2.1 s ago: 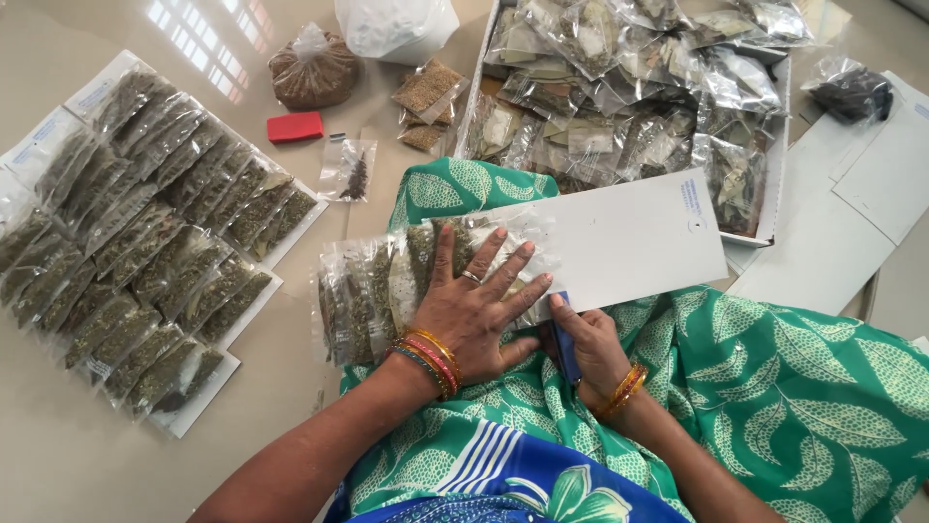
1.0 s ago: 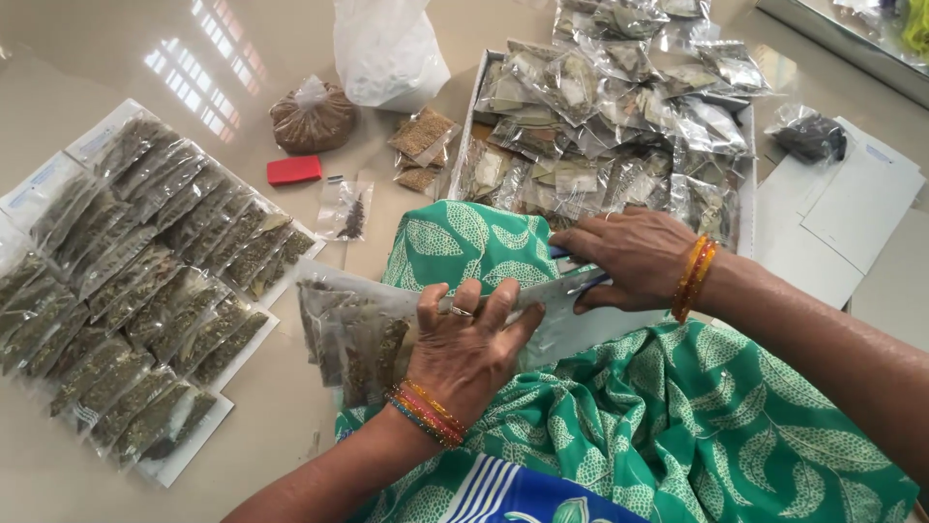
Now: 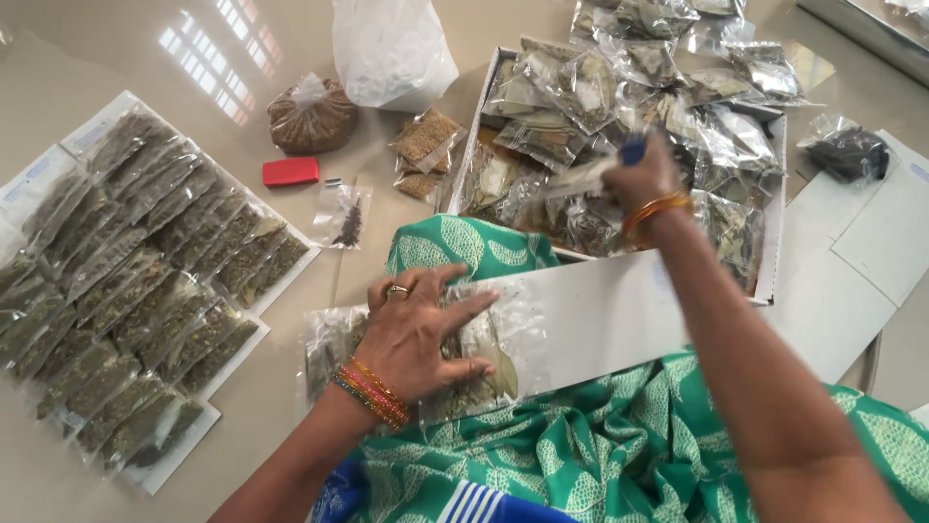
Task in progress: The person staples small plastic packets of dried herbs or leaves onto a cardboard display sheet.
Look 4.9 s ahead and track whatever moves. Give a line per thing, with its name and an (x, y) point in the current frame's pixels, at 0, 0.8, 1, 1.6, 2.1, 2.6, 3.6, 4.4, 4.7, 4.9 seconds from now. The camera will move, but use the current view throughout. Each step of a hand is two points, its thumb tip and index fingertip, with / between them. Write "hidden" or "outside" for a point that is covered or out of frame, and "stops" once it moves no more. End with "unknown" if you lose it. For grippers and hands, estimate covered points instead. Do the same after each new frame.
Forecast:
white cardboard sheet with herb packets: (496, 337) (470, 358) (471, 357) (471, 350) (475, 310) (460, 312) (467, 329) (515, 355) (497, 375) (473, 386)
blue stapler: (633, 153) (545, 315) (538, 318) (596, 421) (620, 326) (571, 414) (523, 374) (568, 433) (615, 435) (598, 341)
clear packet of dried leaves: (578, 180) (482, 348) (476, 354) (478, 353) (467, 311) (460, 311) (475, 319) (506, 374) (505, 392) hidden
left hand: (487, 375)/(493, 296) (361, 312)/(359, 277) (484, 408)/(480, 325) (496, 435)/(509, 336) (497, 377)/(495, 279) (498, 369)/(481, 277) (505, 375)/(487, 279) (492, 343)/(452, 320) (503, 368)/(472, 339) (514, 391)/(490, 369)
right hand: (600, 183)/(625, 153) (508, 313)/(529, 287) (502, 313)/(523, 288) (567, 388)/(574, 386) (593, 307)/(612, 298) (564, 383)/(549, 364) (513, 337)/(509, 362) (557, 397)/(551, 422) (587, 475)/(596, 428) (579, 401)/(575, 312)

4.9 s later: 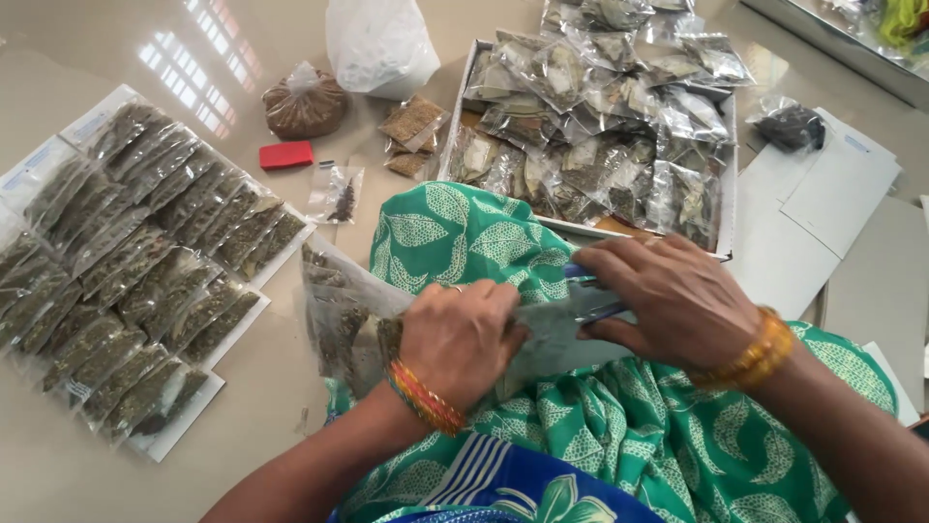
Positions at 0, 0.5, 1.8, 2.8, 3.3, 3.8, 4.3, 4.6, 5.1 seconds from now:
white cardboard sheet with herb packets: (486, 331) (484, 339) (469, 303) (453, 318) (477, 309) (472, 305) (480, 299) (464, 296) (481, 322)
blue stapler: (598, 288) (567, 313) (568, 288) (551, 292) (576, 390) (559, 364) (546, 352) (566, 384) (559, 270)
clear packet of dried leaves: (684, 202) (684, 202) (493, 295) (483, 299) (484, 297) (486, 292) (488, 289) (487, 297) (506, 311)
left hand: (524, 333)/(502, 314) (523, 341)/(502, 317) (432, 253)/(415, 256) (509, 357)/(511, 279) (509, 352)/(515, 278) (507, 345)/(517, 273) (522, 318)/(509, 263) (494, 325)/(494, 265) (497, 334)/(527, 307)
right hand: (582, 341)/(576, 263) (568, 335)/(571, 295) (544, 287)/(554, 267) (521, 299)/(527, 280) (563, 361)/(549, 357) (550, 322)/(534, 334) (537, 305)/(531, 346) (536, 335)/(536, 363) (553, 311)/(532, 237)

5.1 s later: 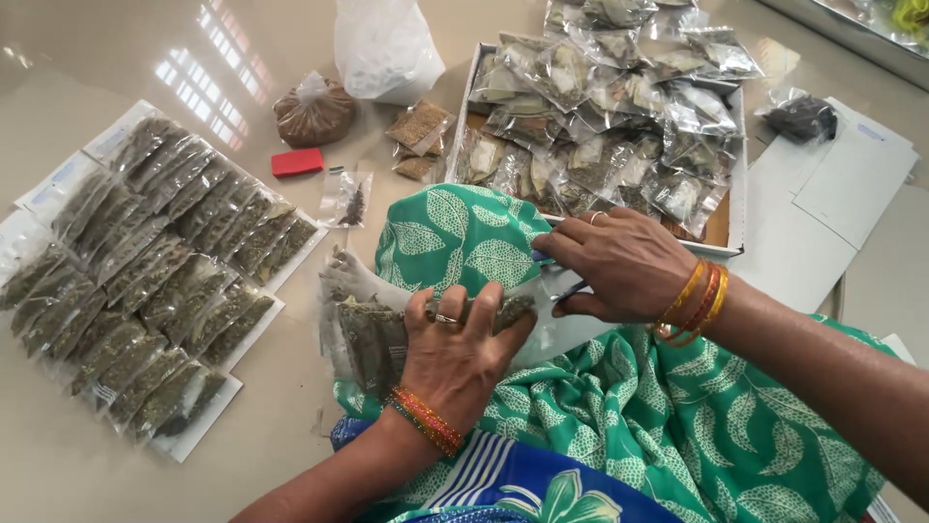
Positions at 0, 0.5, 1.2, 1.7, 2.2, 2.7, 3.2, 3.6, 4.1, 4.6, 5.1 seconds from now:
white cardboard sheet with herb packets: (486, 327) (487, 328) (487, 301) (534, 278) (537, 267) (534, 269) (526, 282) (516, 280) (463, 295) stops
blue stapler: (563, 272) (564, 293) (678, 259) (730, 228) (723, 223) (717, 229) (715, 239) (700, 240) (666, 231) (701, 210) (696, 211)
clear packet of dried leaves: (511, 320) (513, 321) (502, 298) (566, 269) (576, 256) (573, 257) (564, 265) (539, 277) (484, 286) (481, 292) (475, 292)
clear packet of dried leaves: (685, 199) (685, 199) (685, 199) (685, 199) (685, 199) (685, 199) (685, 199) (685, 199) (685, 199) (685, 199) (759, 155)
left hand: (502, 339)/(532, 311) (504, 336)/(537, 310) (531, 335)/(535, 279) (296, 299)/(283, 279) (283, 302)/(278, 275) (346, 307)/(337, 301) (405, 314)/(381, 266) (441, 298)/(368, 238) (497, 357)/(503, 278) stops
right hand: (559, 314)/(535, 239) (555, 317)/(569, 284) (641, 264)/(646, 251) (689, 227)/(698, 215) (686, 221)/(691, 213) (682, 229)/(692, 214) (679, 235)/(688, 220) (664, 239)/(668, 227) (646, 214)/(650, 217) (681, 208)/(721, 205) (669, 220)/(718, 222)

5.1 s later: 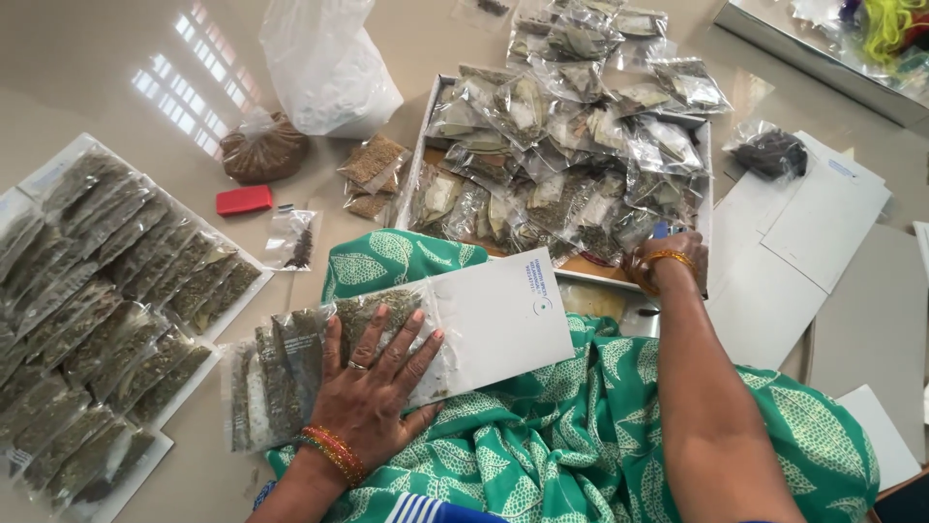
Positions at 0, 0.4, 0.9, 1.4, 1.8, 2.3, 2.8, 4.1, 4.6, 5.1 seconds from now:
white cardboard sheet with herb packets: (401, 350) (405, 346) (374, 338) (363, 356) (366, 354) (373, 350) (377, 350) (384, 350) (376, 353) (373, 355)
blue stapler: (665, 235) (703, 213) (605, 320) (501, 341) (492, 347) (493, 345) (486, 343) (504, 407) (486, 386) (485, 398)
clear packet of dried leaves: (642, 228) (652, 212) hidden (294, 435) (282, 430) (314, 415) (310, 422) (333, 411) (301, 424) (341, 397)
left hand: (440, 410)/(437, 334) (442, 408)/(437, 331) (414, 335)/(405, 285) (296, 327)/(311, 291) (454, 402)/(434, 320) (444, 399)/(439, 323) (444, 396)/(432, 318) (455, 391)/(453, 320) (463, 384)/(451, 317) (432, 339)/(435, 291)
right hand: (637, 246)/(688, 247) (663, 219)/(700, 210) (557, 322)/(592, 280) (471, 340)/(490, 305) (458, 340)/(475, 310) (456, 345)/(476, 316) (451, 348)/(490, 315) (485, 377)/(473, 390) (477, 343)/(472, 381) (474, 345)/(471, 385)

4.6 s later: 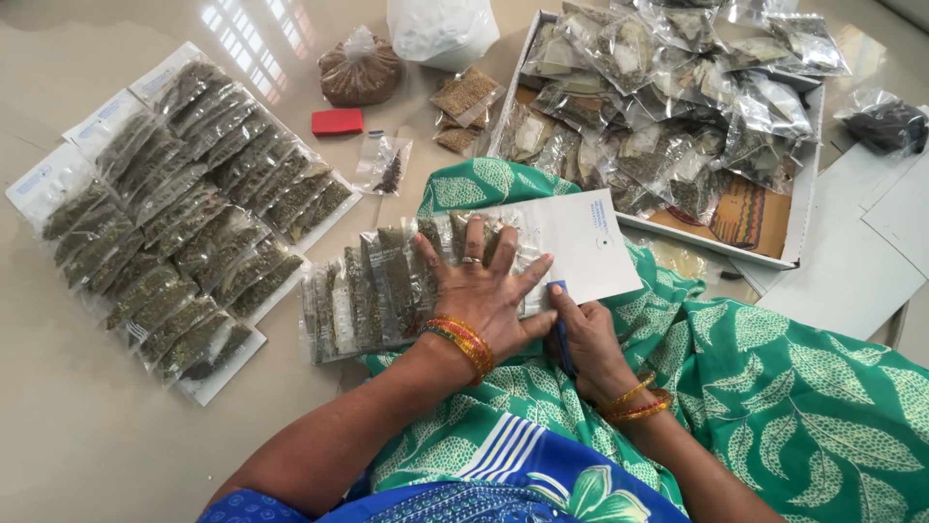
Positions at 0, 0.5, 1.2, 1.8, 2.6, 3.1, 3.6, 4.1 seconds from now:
white cardboard sheet with herb packets: (470, 279) (468, 280) (485, 293) (479, 300) (484, 304) (486, 257) (477, 265) (475, 259)
blue stapler: (563, 328) (561, 338) (581, 252) (569, 284) (704, 165) (783, 158) (567, 169) (579, 295)
clear packet of dried leaves: (511, 261) (514, 266) hidden hidden (510, 318) (525, 249) hidden hidden
clear packet of dried leaves: (685, 180) (685, 180) (685, 180) (685, 180) (643, 156) (645, 197) (568, 233) (554, 238)
left hand: (550, 317)/(546, 255) (526, 272)/(531, 230) (530, 314)/(562, 287) (529, 324)/(547, 286) (530, 258)/(509, 253) (536, 189)/(522, 189) (518, 186)/(510, 176) (517, 168)/(512, 164)
right hand: (560, 288)/(549, 322) (558, 288)/(548, 326) (576, 293)/(560, 223) (559, 302)/(575, 276) (668, 169)/(684, 167) (724, 196)/(737, 147) (551, 189)/(555, 161) (586, 315)/(564, 240)

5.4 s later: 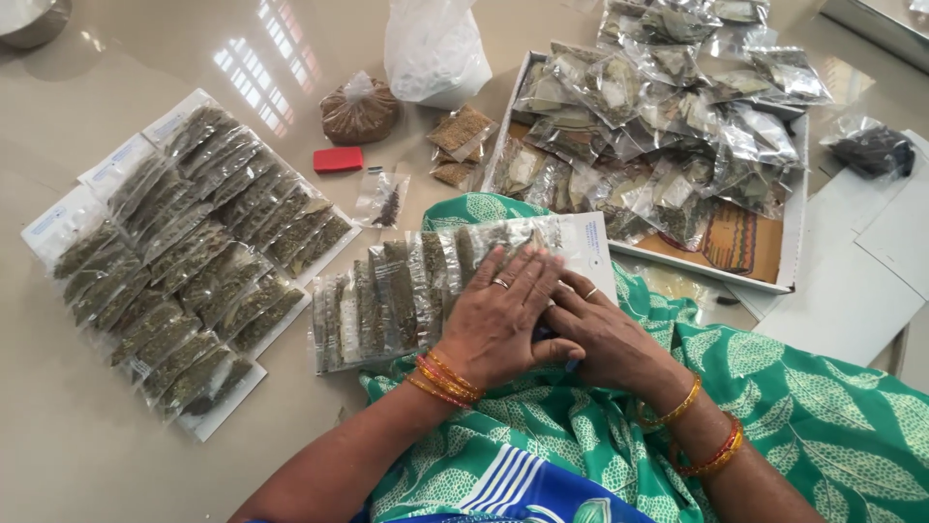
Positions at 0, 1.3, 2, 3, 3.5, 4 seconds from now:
blue stapler: (559, 344) (591, 334) (637, 250) (613, 212) (615, 197) (647, 365)
clear packet of dried leaves: (530, 269) (550, 263) (546, 249) (525, 242) (532, 242) (548, 245)
left hand: (580, 353)/(555, 256) (533, 327)/(564, 276) (535, 320)/(564, 269) (539, 318)/(563, 270) (538, 316)/(562, 267) (530, 316)/(561, 265)
right hand: (564, 355)/(531, 302) (588, 294)/(577, 323) (607, 229)/(596, 236) (578, 211)/(591, 228) (585, 189)/(590, 208) (620, 363)/(629, 340)

